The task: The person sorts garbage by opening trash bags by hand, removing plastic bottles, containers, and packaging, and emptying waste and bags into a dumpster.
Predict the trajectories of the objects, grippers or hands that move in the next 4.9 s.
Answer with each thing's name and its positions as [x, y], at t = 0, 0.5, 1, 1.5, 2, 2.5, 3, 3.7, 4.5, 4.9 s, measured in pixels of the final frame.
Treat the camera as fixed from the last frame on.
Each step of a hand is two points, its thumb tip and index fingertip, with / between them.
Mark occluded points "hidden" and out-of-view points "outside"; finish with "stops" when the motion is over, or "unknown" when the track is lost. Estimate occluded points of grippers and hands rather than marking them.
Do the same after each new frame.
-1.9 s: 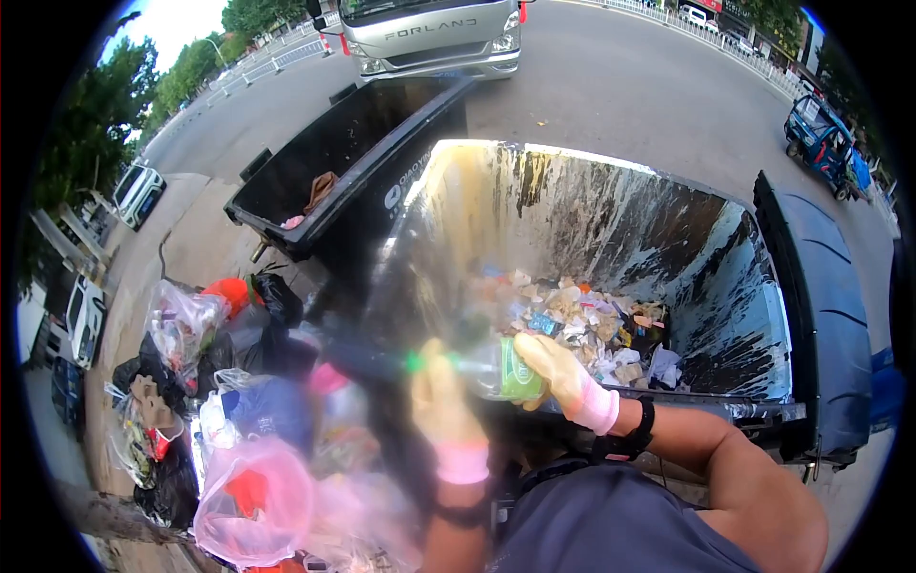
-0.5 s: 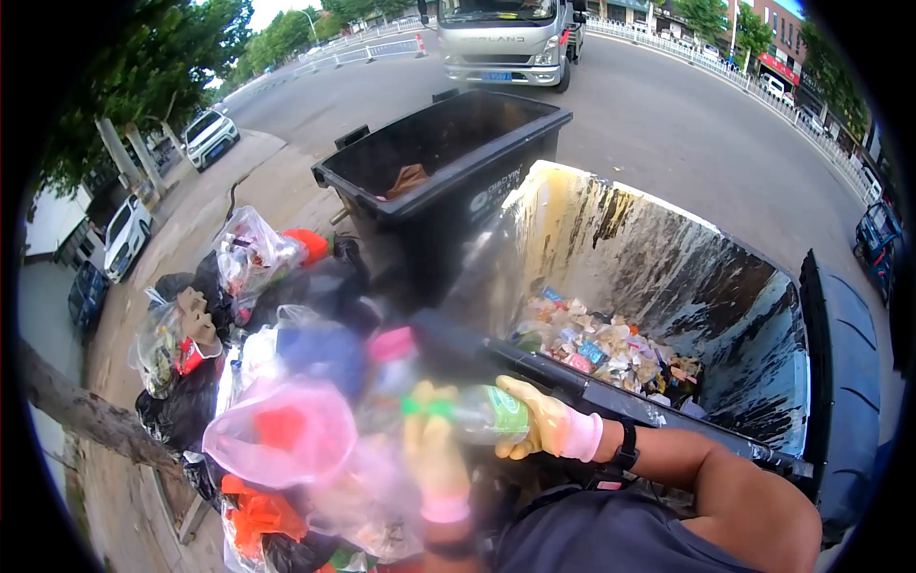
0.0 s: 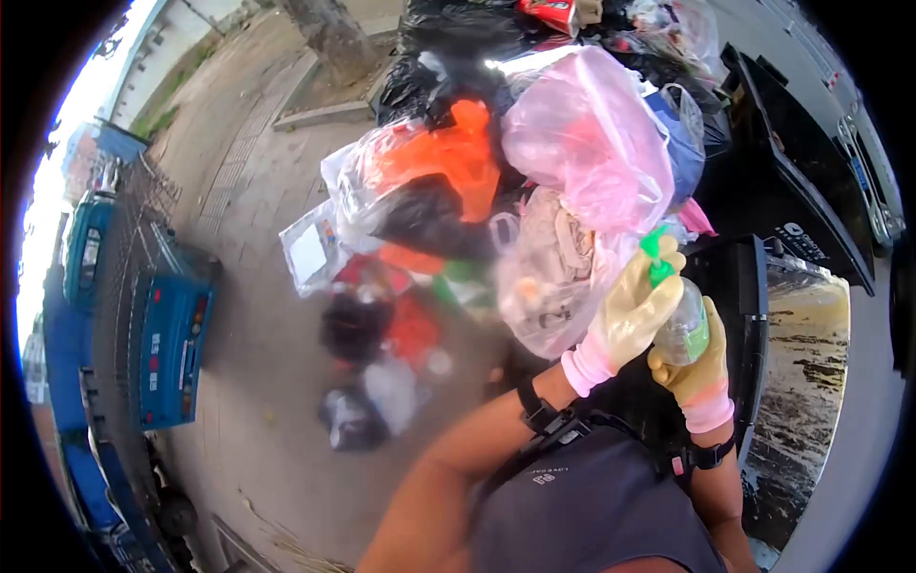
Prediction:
clear spray bottle with green nozzle: [678, 315] [484, 309] [356, 336] hidden hidden hidden hidden hidden hidden hidden
pink plastic trash bag: [590, 140] [590, 140] [590, 140] [590, 140] [582, 139] [567, 155] [546, 179] [542, 190] [542, 177] [551, 181]
red plastic bag: [580, 143] [580, 143] [580, 143] [580, 143] [580, 143] [580, 143] [567, 156] [545, 179] [560, 172] [547, 175]
left hand: [668, 285]/[669, 250] [450, 285]/[467, 273] [333, 326]/[347, 330] [340, 313]/[338, 323] [404, 158]/[391, 133] [464, 119]/[479, 127] [456, 120]/[470, 134] [458, 112]/[476, 133] [462, 99]/[476, 125] [475, 105]/[484, 121]
right hand: [710, 305]/[669, 310] [514, 278]/[494, 298] [469, 264]/[470, 271] [504, 216]/[493, 213] [596, 161]/[619, 136] [490, 184]/[493, 163] [573, 146]/[581, 136] [566, 221]/[565, 215] [586, 206]/[581, 186] [587, 209]/[572, 186]

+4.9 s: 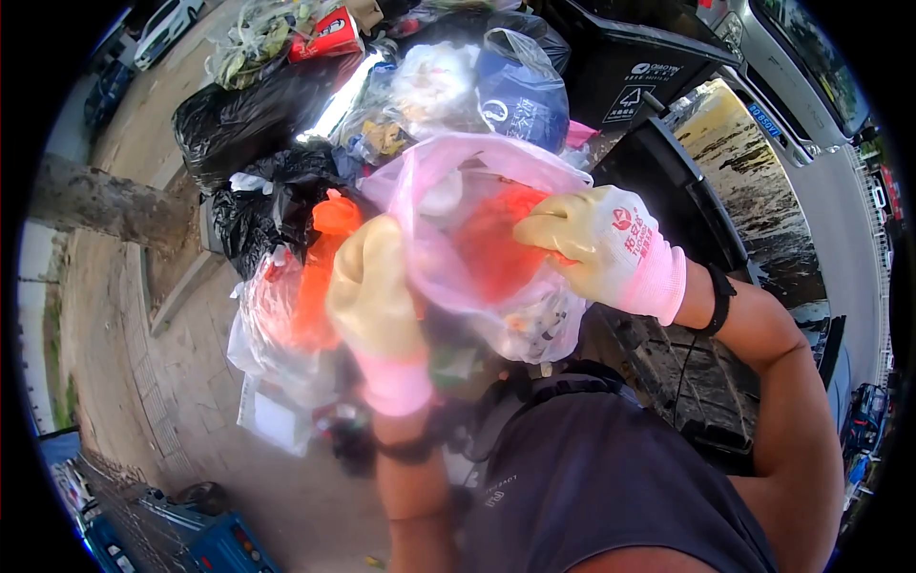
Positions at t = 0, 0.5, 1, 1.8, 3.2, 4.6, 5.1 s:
pink plastic trash bag: [469, 222] [461, 220] [461, 220] [461, 220] [470, 183] [463, 215] [473, 214]
red plastic bag: [498, 239] [620, 127] [770, 134] [794, 197] hidden hidden hidden
left hand: [376, 229]/[401, 239] [383, 217]/[339, 203] [742, 158]/[720, 122] [794, 197]/[775, 188] [531, 273]/[529, 227] [481, 237]/[481, 245] [512, 261]/[479, 256]
right hand: [563, 246]/[536, 235] [706, 92]/[682, 63] [833, 138]/[816, 108] [821, 195]/[813, 181] [544, 148]/[520, 146] [557, 223]/[540, 208] [551, 227]/[528, 198]

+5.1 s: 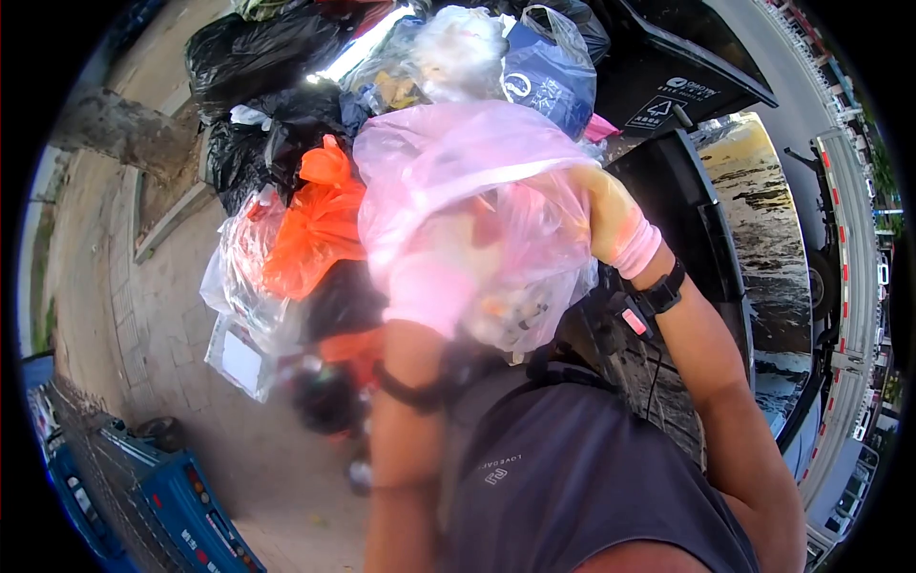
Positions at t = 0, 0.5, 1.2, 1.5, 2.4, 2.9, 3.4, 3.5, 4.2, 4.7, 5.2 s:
pink plastic trash bag: [472, 186] [494, 209] [474, 176] [488, 199] [471, 196] [469, 198] [414, 225] [405, 229] [472, 215] [601, 131] [811, 182]
white and orange carton: hidden hidden hidden [498, 204] [478, 200] [354, 361] [299, 419] [296, 411] [321, 385] stops
left hand: [502, 244]/[469, 232] [534, 241]/[514, 234] [546, 278]/[535, 276] [542, 280]/[510, 280] [437, 197]/[433, 174] [347, 407]/[324, 378] [311, 445]/[308, 434] [305, 444]/[302, 434] [396, 286]/[369, 248] [366, 241]/[358, 209] [636, 165]/[629, 131]
right hand: [551, 217]/[533, 181] [633, 205]/[651, 163] [524, 247]/[505, 210] [523, 204]/[515, 171] [527, 163]/[514, 152] [517, 160]/[518, 155] [487, 232]/[470, 186] [484, 240]/[469, 186] [474, 175]/[445, 122] [705, 54]/[664, 19] unknown

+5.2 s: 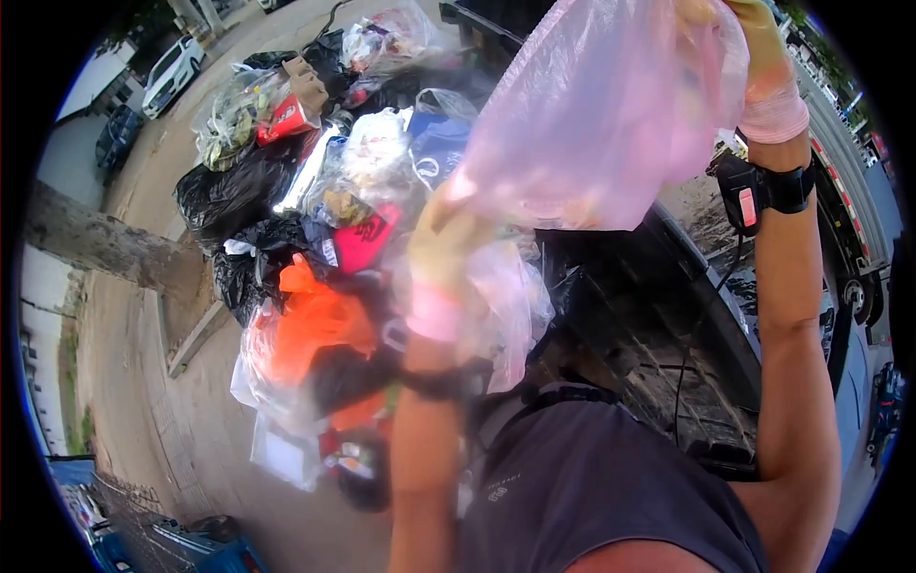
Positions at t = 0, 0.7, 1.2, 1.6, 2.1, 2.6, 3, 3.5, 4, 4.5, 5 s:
pink plastic trash bag: [601, 122] [743, 214] [759, 209] [775, 210] [771, 220] [782, 230] [767, 220] [762, 196] [755, 185] [756, 165] [687, 191]
left hand: [470, 207]/[468, 180] [733, 174]/[720, 171] [760, 161]/[756, 159] [752, 155]/[749, 154] [771, 161]/[763, 144] [709, 216]/[693, 210] [719, 179]/[704, 176] [739, 129]/[728, 126] [717, 113]/[703, 108] [753, 191]/[736, 149] [624, 224]/[622, 197]
right hand: [719, 34]/outside [780, 194]/[774, 197] [796, 211]/[783, 216] [789, 238]/[781, 248] [773, 174]/[771, 187] [825, 190]/[819, 187] [813, 211]/[807, 205] [814, 206]/[803, 210] [799, 192]/[790, 194] [773, 178]/[762, 161] [679, 209]/[665, 159]

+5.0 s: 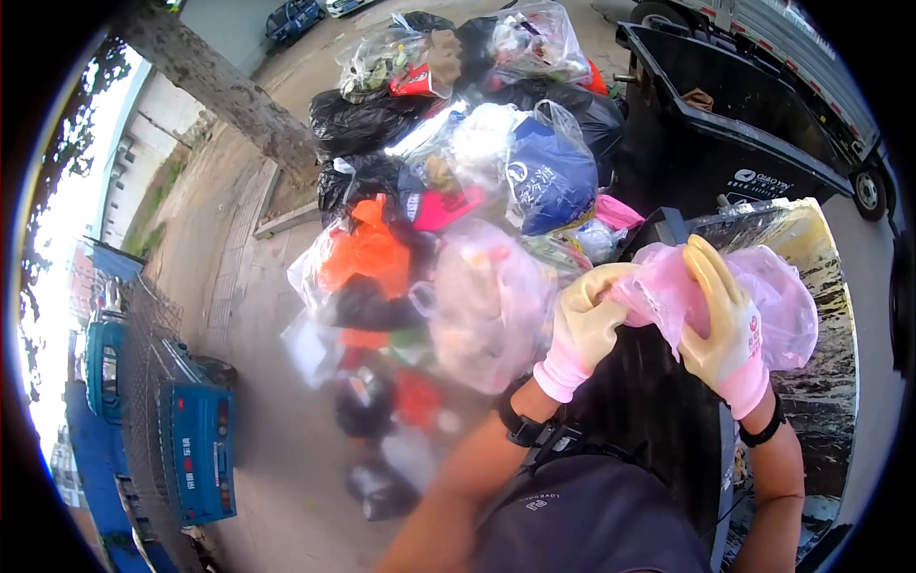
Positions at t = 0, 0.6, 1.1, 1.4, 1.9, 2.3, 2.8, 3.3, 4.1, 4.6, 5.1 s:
pink plastic trash bag: [708, 298] [450, 279] [412, 248] [449, 237] [438, 235] [400, 248] [408, 248] [372, 243] stops
clear bag of vegetable peels: [379, 64] [379, 64] [379, 64] [379, 64] [379, 64] [379, 64] [379, 64] [379, 64] [385, 62] [373, 57] [346, 67]
left hand: [622, 298]/[636, 271] [349, 256]/[365, 250] [312, 262]/[308, 246] [352, 243]/[357, 230] [389, 239]/[393, 244] [351, 219]/[357, 222] [377, 242]/[385, 229] [334, 195]/[342, 189] [347, 44]/[352, 43] [347, 23]/[355, 28] [345, 77]/[354, 88]
right hand: [690, 312]/[696, 250] [448, 245]/[449, 226] [375, 250]/[390, 220] [392, 252]/[398, 236] [415, 231]/[424, 213] [375, 264]/[382, 257] [372, 254]/[376, 252] [385, 228]/[388, 216] [483, 260]/[486, 247] [489, 262]/[493, 247] [406, 125]/[406, 73]

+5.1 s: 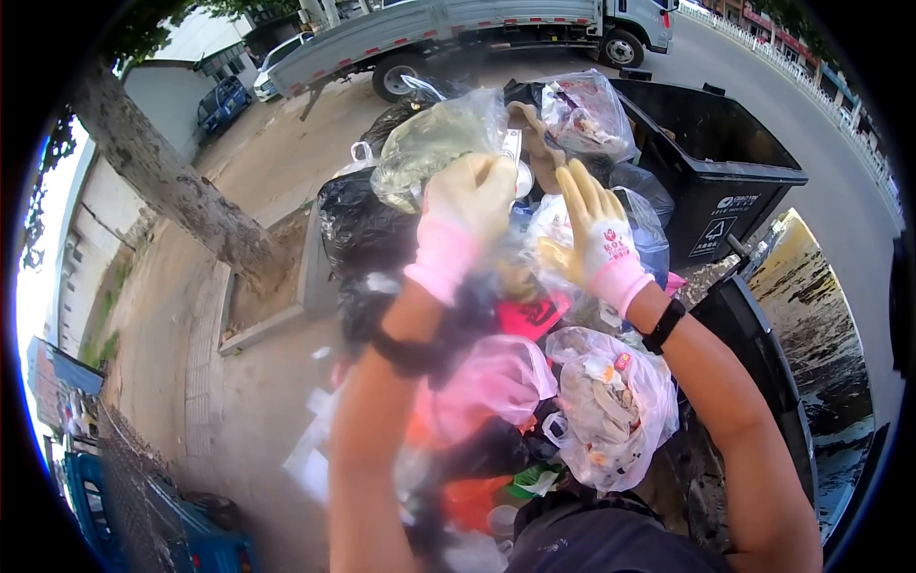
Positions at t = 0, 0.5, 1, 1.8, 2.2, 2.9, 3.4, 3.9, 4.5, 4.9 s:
clear bag of vegetable peels: [437, 143] [440, 139] [481, 120] [842, 304] [863, 378] [859, 384] [805, 388] [811, 352] stops
red and white KFC paper bucket: [511, 155] [511, 155] [511, 155] [645, 257] [606, 301] [720, 341] stops
left hand: [503, 166]/[504, 184] [387, 176]/[379, 167] [445, 234]/[424, 227] [640, 260]/[632, 229] [608, 311]/[582, 272] [837, 376]/[839, 379] [827, 349]/[826, 356] [850, 318]/[849, 325] [814, 307]/[813, 290] [820, 298]/[817, 293]
right hand: [551, 239]/[566, 170] [475, 93]/[480, 91] [505, 17]/[501, 21] [895, 284]/[894, 268] [883, 372]/[892, 358] unknown

